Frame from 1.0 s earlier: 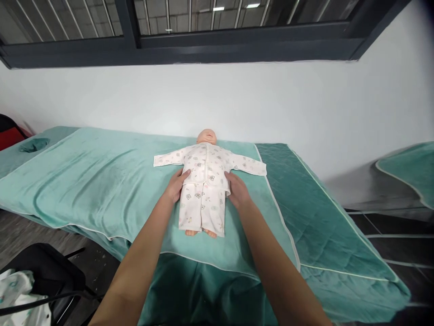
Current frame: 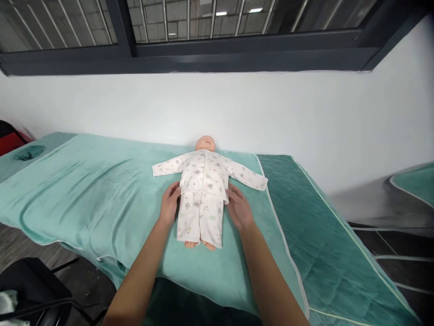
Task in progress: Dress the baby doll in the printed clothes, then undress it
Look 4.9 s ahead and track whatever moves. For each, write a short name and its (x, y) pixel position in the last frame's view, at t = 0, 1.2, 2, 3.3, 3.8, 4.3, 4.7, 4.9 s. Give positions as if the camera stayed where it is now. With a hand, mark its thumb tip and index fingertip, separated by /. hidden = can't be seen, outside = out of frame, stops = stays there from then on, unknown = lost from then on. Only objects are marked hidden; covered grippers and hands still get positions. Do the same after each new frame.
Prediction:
white garment with teal print: (7, 306) hidden (178, 253) (288, 234) stops
right hand: (226, 189)/(228, 184) (248, 264)/(245, 251) (163, 318)/(171, 236) (232, 213)/(237, 195) (211, 155)/(211, 151) (210, 157)/(207, 154) (211, 156)/(209, 153) (212, 156)/(211, 152)

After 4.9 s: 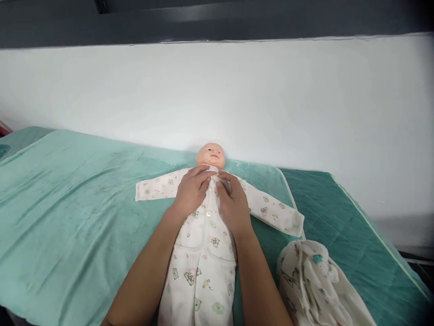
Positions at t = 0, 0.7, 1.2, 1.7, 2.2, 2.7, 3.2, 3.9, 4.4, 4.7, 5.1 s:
printed baby shirt: (208, 212) (208, 216) (206, 214) (206, 214) (207, 213) (209, 212) (207, 211) (207, 212) (236, 202) (235, 200) (241, 217)
left hand: (208, 178)/(219, 175) (206, 193)/(214, 188) (205, 192)/(213, 187) (202, 193)/(214, 188) (203, 195)/(211, 192) (209, 216)/(205, 218) (207, 216)/(205, 219) (211, 218)/(209, 218) (164, 178)/(163, 173) (184, 180)/(187, 173) (171, 177)/(180, 168)
right hand: (220, 183)/(218, 176) (219, 197)/(214, 195) (216, 195)/(207, 195) (212, 197)/(213, 194) (217, 195)/(220, 196) (219, 195)/(219, 202) (214, 216)/(212, 216) (207, 219)/(212, 220) (247, 206)/(254, 198) (236, 193)/(238, 181) (241, 180)/(235, 173)

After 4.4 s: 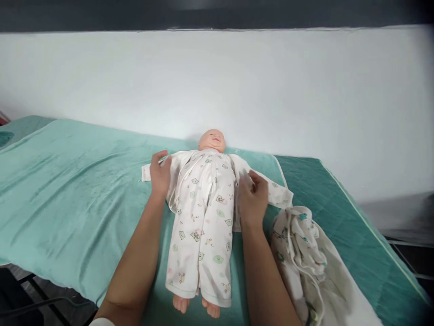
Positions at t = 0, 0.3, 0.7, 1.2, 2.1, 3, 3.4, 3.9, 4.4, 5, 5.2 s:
baby doll: (205, 199) (205, 199) (205, 199) (205, 199) (202, 196) (214, 194) (210, 199) (207, 198) (207, 198) (203, 196) (202, 196)
printed baby shirt: (235, 179) (232, 180) (238, 195) (240, 191) (233, 171) (179, 188) (177, 190) (174, 189) (243, 193) stops
left hand: (170, 157)/(168, 153) (187, 162)/(190, 155) (175, 160)/(183, 151) (173, 161)/(183, 156) (171, 160)/(175, 158) (165, 167)/(173, 158) (179, 165)/(179, 158) (171, 164)/(172, 161) (178, 165)/(187, 156) (244, 172)/(243, 172) (242, 175)/(241, 173)
right hand: (245, 180)/(250, 175) (235, 171)/(237, 161) (239, 162)/(234, 157) (229, 160)/(220, 154) (178, 166)/(177, 159) (191, 159)/(192, 155) (182, 164)/(182, 159) (228, 162)/(224, 157) (253, 173)/(250, 166) (251, 172)/(248, 172) (251, 172)/(248, 172)

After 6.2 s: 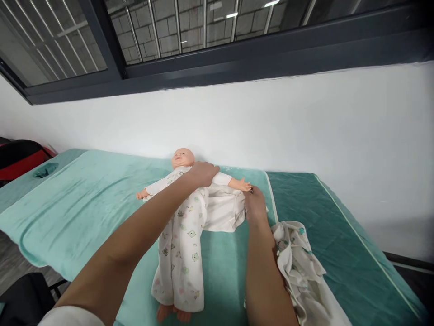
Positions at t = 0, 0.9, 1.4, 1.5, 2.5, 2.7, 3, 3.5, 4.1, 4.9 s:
printed baby pants: (180, 249) (185, 240) (184, 240) (184, 241) (182, 249) (183, 252) (183, 253) (181, 247) (183, 250) (177, 258)
left hand: (207, 179)/(213, 176) (187, 180)/(187, 174) (190, 186)/(186, 186) (191, 187)/(187, 190) (175, 191)/(168, 203) (167, 208)/(161, 219) (168, 216)/(167, 219) (169, 206)/(168, 211) (164, 233)/(166, 237) (167, 247)/(166, 243)

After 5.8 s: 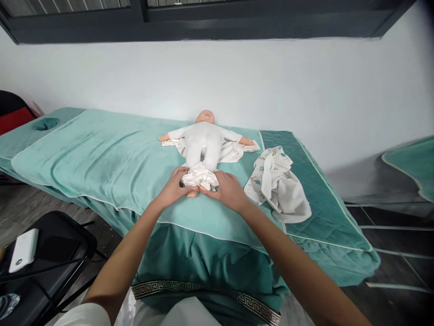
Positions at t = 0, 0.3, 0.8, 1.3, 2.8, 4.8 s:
printed baby pants: (200, 177) (200, 177) (205, 187) (209, 210) (204, 193) (181, 179)
left hand: (194, 188)/(192, 176) (196, 198)/(195, 170) (196, 193)/(197, 176) (187, 200)/(200, 186) (198, 142)/(184, 151) (202, 131)/(206, 138)
right hand: (201, 189)/(209, 177) (200, 187)/(207, 177) (209, 192)/(211, 177) (224, 187)/(224, 197) (222, 157)/(229, 168) (205, 116)/(212, 122)

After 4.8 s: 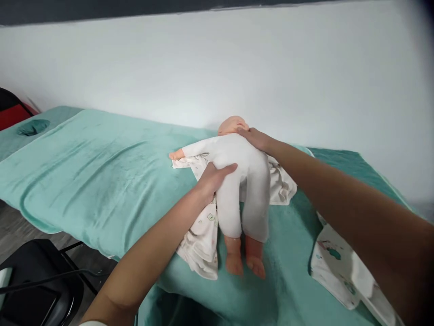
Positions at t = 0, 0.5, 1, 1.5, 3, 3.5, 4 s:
baby doll: (240, 170) (168, 150) (144, 148) (142, 152) stops
printed baby shirt: (277, 181) (277, 181) (277, 181) (242, 178) hidden outside hidden
printed baby pants: (201, 240) (201, 240) (201, 240) (201, 240) (240, 274) (91, 258) hidden
left hand: (243, 162)/(241, 167) (157, 143)/(166, 145) (133, 149)/(137, 157) (175, 189)/(173, 186) outside/(258, 237) (60, 281)/(46, 257) unknown
right hand: (237, 128)/(243, 134) (181, 116)/(191, 118) (161, 126)/(171, 124) (226, 157)/(232, 159) (278, 295)/(235, 251) (170, 304)/(163, 260) (187, 266)/(179, 254)

